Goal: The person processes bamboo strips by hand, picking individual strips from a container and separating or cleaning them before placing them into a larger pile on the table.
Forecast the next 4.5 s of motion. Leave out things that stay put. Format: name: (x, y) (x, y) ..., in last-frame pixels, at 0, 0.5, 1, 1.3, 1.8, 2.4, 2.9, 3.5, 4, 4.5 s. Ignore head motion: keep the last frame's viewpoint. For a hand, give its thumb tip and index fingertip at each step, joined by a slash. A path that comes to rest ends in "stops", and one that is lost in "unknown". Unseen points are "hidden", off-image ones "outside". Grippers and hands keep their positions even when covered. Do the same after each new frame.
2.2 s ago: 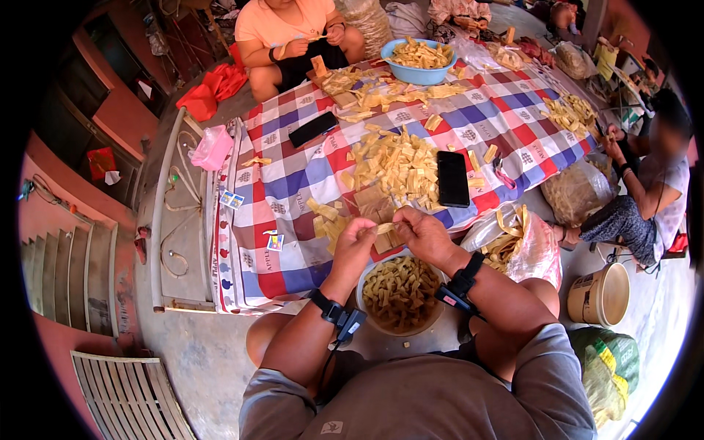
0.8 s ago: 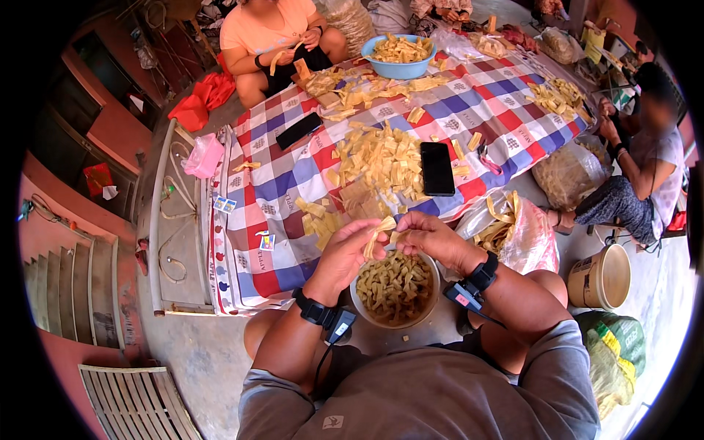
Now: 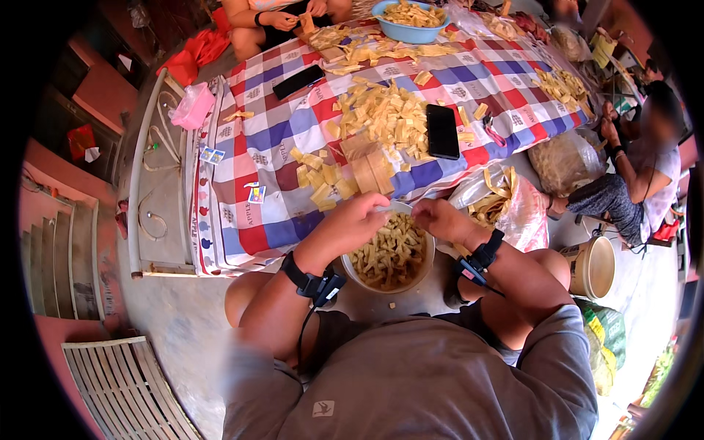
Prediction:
long pale yellow bamboo strip: hidden hidden hidden hidden hidden (479, 224) (511, 194) (595, 211) (503, 225) (444, 207)
left hand: (386, 216)/(385, 208) (360, 212)/(358, 205) (362, 218)/(362, 205) (374, 220)/(375, 208) (393, 221)/(393, 209) (396, 224)/(397, 211) (402, 230)/(402, 220) (462, 226)/(470, 217) (449, 205)/(471, 140) (148, 206)/(158, 203)
right hand: (419, 222)/(414, 217) (397, 264)/(384, 247) (379, 267)/(374, 252) (404, 254)/(399, 247) (488, 219)/(482, 216) (479, 232)/(476, 229) (527, 173)/(525, 189) (614, 130)/(595, 136) (538, 256)/(536, 229) (565, 189)/(565, 181)

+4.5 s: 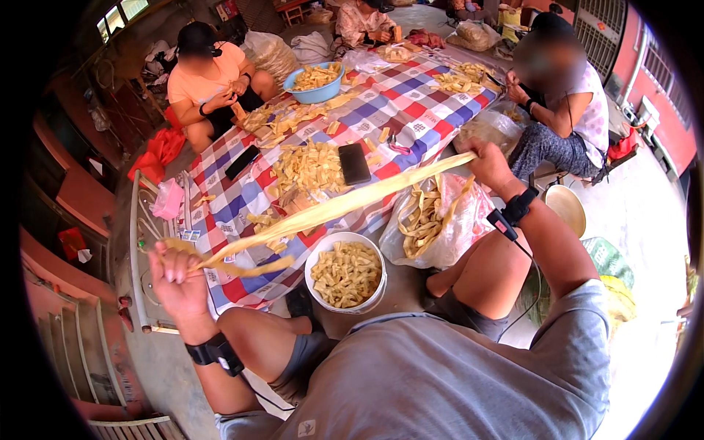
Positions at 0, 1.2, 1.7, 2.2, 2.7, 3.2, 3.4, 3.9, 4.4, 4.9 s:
long pale yellow bamboo strip: (330, 209) (346, 203) (367, 267) (365, 253) (344, 242) (317, 214) (309, 211) (321, 222) (324, 231) (312, 234)
left hand: (151, 252)/(157, 246) (159, 317)/(164, 312) (244, 263)/(252, 245) (370, 272)/(384, 272) (358, 264)/(364, 254) (315, 233)/(328, 226) (305, 222)/(322, 220) (312, 232)/(327, 237) (312, 236)/(317, 231) (296, 247)/(296, 244)
right hand: (466, 159)/(463, 153) (468, 52)/(467, 50) (424, 168)/(418, 154) (353, 225)/(344, 209) (336, 222)/(318, 205) (337, 202)/(325, 190) (331, 197)/(319, 186) (341, 208)/(329, 198) (335, 223)/(330, 223) (330, 230)/(329, 228)

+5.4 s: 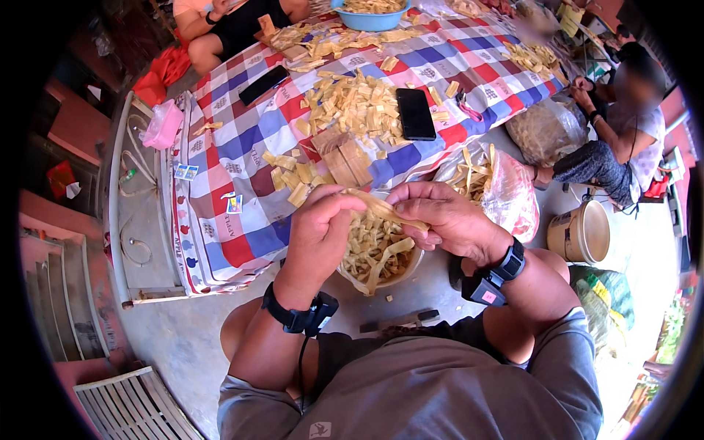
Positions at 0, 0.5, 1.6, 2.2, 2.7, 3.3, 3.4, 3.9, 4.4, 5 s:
long pale yellow bamboo strip: (385, 211) (390, 196) (392, 180) (399, 193) (401, 190) (398, 190) (400, 193) (383, 193) (403, 206) (390, 185)
left hand: (346, 207)/(360, 204) (369, 185)/(378, 192) (374, 191)/(383, 188) (397, 215)/(407, 227) (377, 207)/(381, 191) (393, 206)/(409, 213) (399, 209)/(413, 214) (386, 209)/(399, 189) (390, 202)/(403, 181) (387, 196)/(387, 170)
right hand: (400, 207)/(388, 206) (400, 191)/(385, 182) (407, 178)/(399, 165) (413, 175)/(410, 165) (420, 181)/(410, 178) (411, 174)/(415, 171) (406, 177)/(406, 175) (394, 187)/(387, 190) (392, 192)/(377, 210) (401, 179)/(406, 165)

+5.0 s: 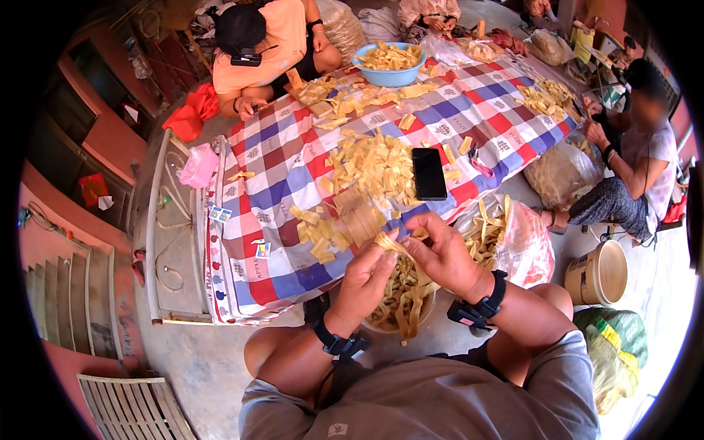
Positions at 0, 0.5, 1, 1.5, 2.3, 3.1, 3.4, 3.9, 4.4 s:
long pale yellow bamboo strip: (396, 247) (378, 245) (386, 249) (392, 256) (388, 258) (383, 258) (389, 263) (400, 242) (394, 259)
left hand: (392, 257)/(394, 234) (384, 253)/(386, 240) (393, 260)/(396, 252) (399, 264)/(407, 254) (386, 255)/(390, 252) (383, 253)/(378, 247) (389, 261)/(384, 252) (386, 265)/(384, 237) (393, 259)/(396, 255)
right hand: (405, 242)/(411, 230) (395, 256)/(399, 248) (401, 254)/(396, 246) (403, 258)/(396, 237) (397, 266)/(393, 226) (399, 265)/(394, 229) (398, 257)/(392, 245) (415, 226)/(413, 231) (399, 250)/(398, 243)

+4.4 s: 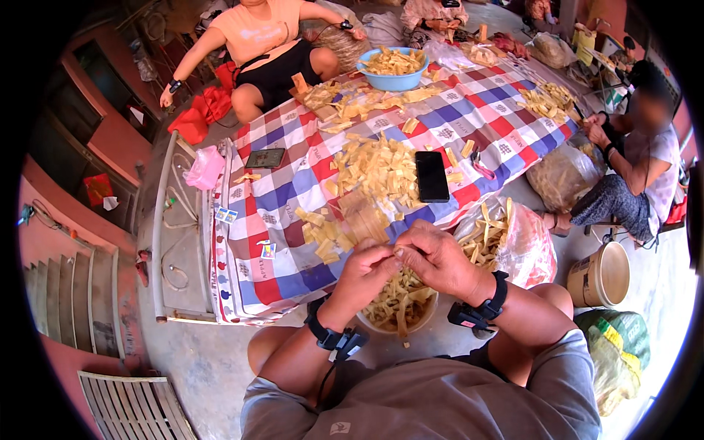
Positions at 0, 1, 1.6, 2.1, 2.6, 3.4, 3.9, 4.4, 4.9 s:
long pale yellow bamboo strip: (397, 258) (392, 270) (392, 275) (382, 265) (381, 253) (375, 224) (373, 225) (384, 225) (402, 234)
left hand: (396, 259)/(399, 255) (384, 261)/(387, 263) (389, 259)/(397, 262) (375, 254)/(378, 250) (364, 236)/(364, 231) (360, 226)/(360, 225) (359, 228)/(360, 227) (349, 228)/(357, 231) (372, 251)/(379, 246)
right hand: (402, 250)/(401, 243) (401, 285)/(405, 279) (398, 282)/(400, 271) (396, 278)/(396, 268) (396, 260)/(396, 252) (390, 222)/(390, 218) (387, 220)/(388, 215) (395, 226)/(398, 219) (401, 223)/(399, 204)

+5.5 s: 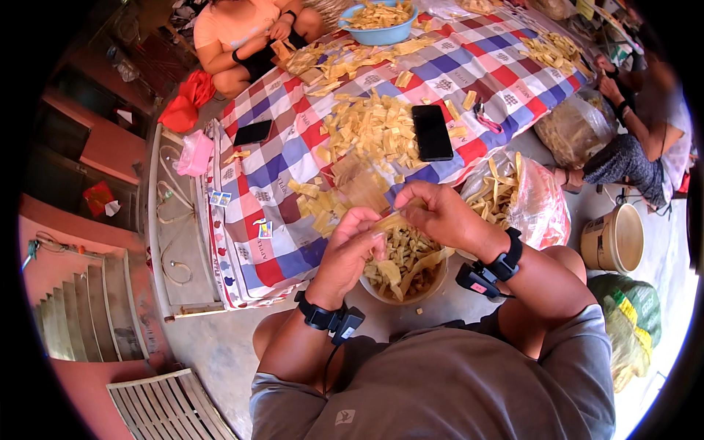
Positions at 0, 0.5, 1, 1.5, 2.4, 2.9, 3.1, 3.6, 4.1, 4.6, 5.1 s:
long pale yellow bamboo strip: (391, 221) (382, 225) (374, 243) (382, 238) (382, 229) (401, 237) (403, 242) (397, 228) (401, 246) (399, 252) (390, 243)
left hand: (379, 235)/(379, 219) (370, 241)/(387, 239) (360, 233)/(380, 223) (371, 244)/(391, 242) (377, 236)/(399, 231) (391, 238)/(400, 220) (394, 242)/(405, 225) (385, 233)/(386, 212) (391, 236)/(397, 220) (399, 241)/(408, 228) (390, 241)/(395, 232)
right hand: (405, 213)/(401, 208) (394, 217)/(388, 212) (391, 238)/(386, 229) (393, 233)/(390, 232) (394, 222)/(396, 219) (395, 225)/(390, 245) (393, 238)/(397, 264) (399, 217)/(409, 213) (399, 230)/(394, 222) (407, 233)/(391, 213) (400, 243)/(386, 206)

